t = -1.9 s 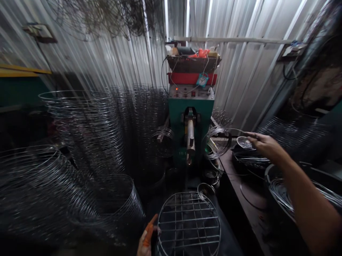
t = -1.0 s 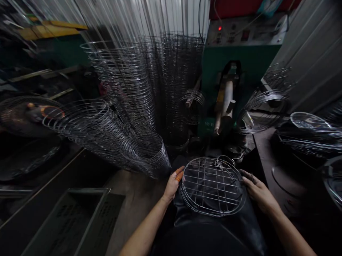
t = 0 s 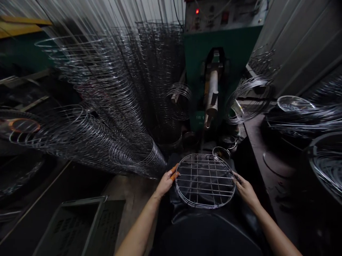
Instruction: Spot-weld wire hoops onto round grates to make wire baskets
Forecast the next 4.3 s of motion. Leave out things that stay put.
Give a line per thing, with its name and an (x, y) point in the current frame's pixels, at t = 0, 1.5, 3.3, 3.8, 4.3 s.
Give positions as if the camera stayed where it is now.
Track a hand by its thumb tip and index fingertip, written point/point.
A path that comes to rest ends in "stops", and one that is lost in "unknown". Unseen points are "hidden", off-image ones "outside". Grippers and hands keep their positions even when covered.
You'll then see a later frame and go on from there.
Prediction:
round wire grate basket: (205, 181) (205, 184) hidden (213, 166) (209, 153)
small metal spacer tool: hidden (246, 173) (229, 244) (250, 207) (227, 164)
left hand: (180, 173)/(182, 168) (214, 162)/(219, 156) unknown
right hand: (231, 178)/(228, 171) (245, 172)/(242, 169) (232, 238)/(230, 234) (246, 205)/(246, 201) (228, 169)/(222, 167)

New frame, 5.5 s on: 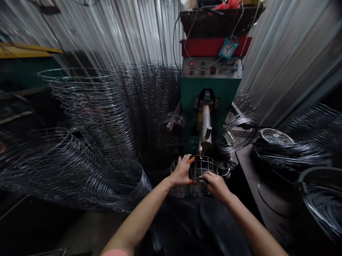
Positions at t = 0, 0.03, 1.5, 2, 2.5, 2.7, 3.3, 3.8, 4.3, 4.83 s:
round wire grate basket: (194, 176) (194, 176) (195, 161) (195, 163) (193, 160) (193, 165) (203, 184) (203, 178) (203, 173) (198, 168)
small metal spacer tool: (201, 178) (201, 177) (224, 168) (236, 212) (230, 217) (223, 205) (204, 187) (204, 183) (203, 175) (202, 165)
left hand: (197, 184)/(195, 157) (197, 183)/(195, 157) (197, 165)/(194, 144) (198, 168)/(192, 144) (186, 171)/(175, 152) (185, 175)/(176, 156) (198, 194)/(194, 168) (197, 189)/(196, 163) (197, 179)/(196, 157) (197, 171)/(195, 152)
right hand: (204, 180)/(198, 178) (204, 179)/(198, 177) (222, 165)/(220, 165) (238, 208)/(238, 205) (229, 217)/(229, 213) (223, 211)/(219, 206) (206, 192)/(199, 187) (206, 186)/(202, 186) (205, 176)/(201, 175) (205, 169)/(201, 166)

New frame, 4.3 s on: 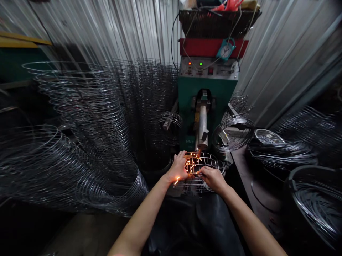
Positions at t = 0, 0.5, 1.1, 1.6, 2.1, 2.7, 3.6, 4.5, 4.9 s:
round wire grate basket: (199, 172) (194, 167) (196, 165) (197, 159) (196, 168) (195, 181) (199, 176) (196, 167) (194, 158)
small metal spacer tool: (199, 174) (198, 164) (223, 219) (228, 217) (230, 215) (204, 184) (200, 181) (200, 168) (218, 183)
left hand: (193, 179)/(192, 156) (194, 170)/(191, 152) (195, 170)/(190, 151) (194, 160)/(189, 145) unknown
right hand: (202, 175)/(197, 174) (201, 168)/(197, 165) (222, 216)/(220, 213) (229, 213)/(228, 212) (228, 217)/(229, 215) (211, 192)/(203, 183) (201, 183)/(197, 183) (201, 167)/(196, 166) (215, 183)/(214, 179)

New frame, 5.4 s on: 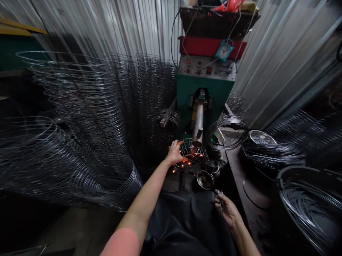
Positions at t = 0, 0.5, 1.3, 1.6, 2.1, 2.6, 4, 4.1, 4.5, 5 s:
round wire grate basket: (189, 156) (188, 163) (185, 175) (186, 175) (189, 169) (189, 164) (188, 156) (188, 157) (185, 171) (184, 175)
small metal spacer tool: (221, 201) (216, 214) (191, 179) (191, 178) (191, 171) (194, 162) (217, 207) (214, 215) (199, 191) (191, 181)
right hand: (218, 194)/(217, 192) (215, 216)/(215, 213) (189, 182)/(185, 179) (191, 181)/(187, 179) (192, 171)/(189, 172) (193, 165)/(190, 164) (216, 210)/(215, 208) (213, 214)/(212, 212) (199, 194)/(194, 194) (190, 184)/(187, 179)

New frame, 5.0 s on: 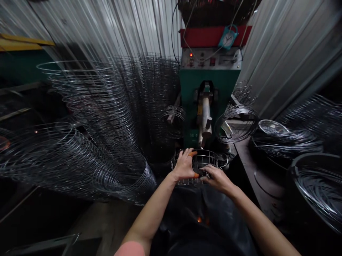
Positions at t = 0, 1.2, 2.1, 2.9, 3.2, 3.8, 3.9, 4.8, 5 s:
round wire grate basket: (196, 168) (196, 157) (194, 153) (194, 150) (193, 169) (203, 168) (204, 167) (202, 158) (199, 156)
small metal spacer tool: (203, 173) (203, 156) (233, 199) (230, 198) (204, 180) (204, 172) (204, 169) (204, 156) (202, 154)
left hand: (198, 176)/(198, 153) (200, 160)/(197, 143) (198, 154)/(192, 135) (186, 159)/(179, 141) (189, 176)/(187, 154) (199, 175)/(200, 157) (200, 173)/(200, 156) (199, 159)/(198, 145) (199, 157)/(198, 145)
right hand: (202, 176)/(198, 171) (204, 158)/(201, 158) (233, 191)/(231, 190) (228, 202)/(226, 197) (205, 183)/(199, 184) (205, 175)/(200, 171) (205, 172)/(201, 171) (204, 157)/(201, 156) (203, 156)/(202, 153)

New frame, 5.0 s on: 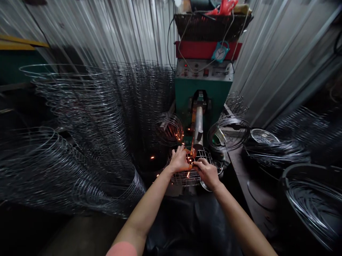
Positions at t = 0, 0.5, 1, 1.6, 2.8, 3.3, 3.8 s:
round wire grate basket: (191, 166) (191, 162) (191, 159) (196, 182) (193, 175) (194, 175) (192, 166)
small metal spacer tool: (194, 164) (220, 205) (221, 212) (193, 186) (195, 174) (196, 173) (195, 164)
left hand: (191, 168)/(191, 154) (193, 158)/(189, 147) (181, 167)/(168, 148) (187, 190)/(180, 166) (193, 178)/(189, 158) (193, 176)/(190, 158) (192, 167)/(188, 151)
right hand: (195, 167)/(194, 163) (220, 207)/(217, 203) (223, 219)/(219, 213) (194, 188)/(188, 188) (196, 175)/(193, 177) (197, 174)/(193, 173) (195, 165)/(193, 164)

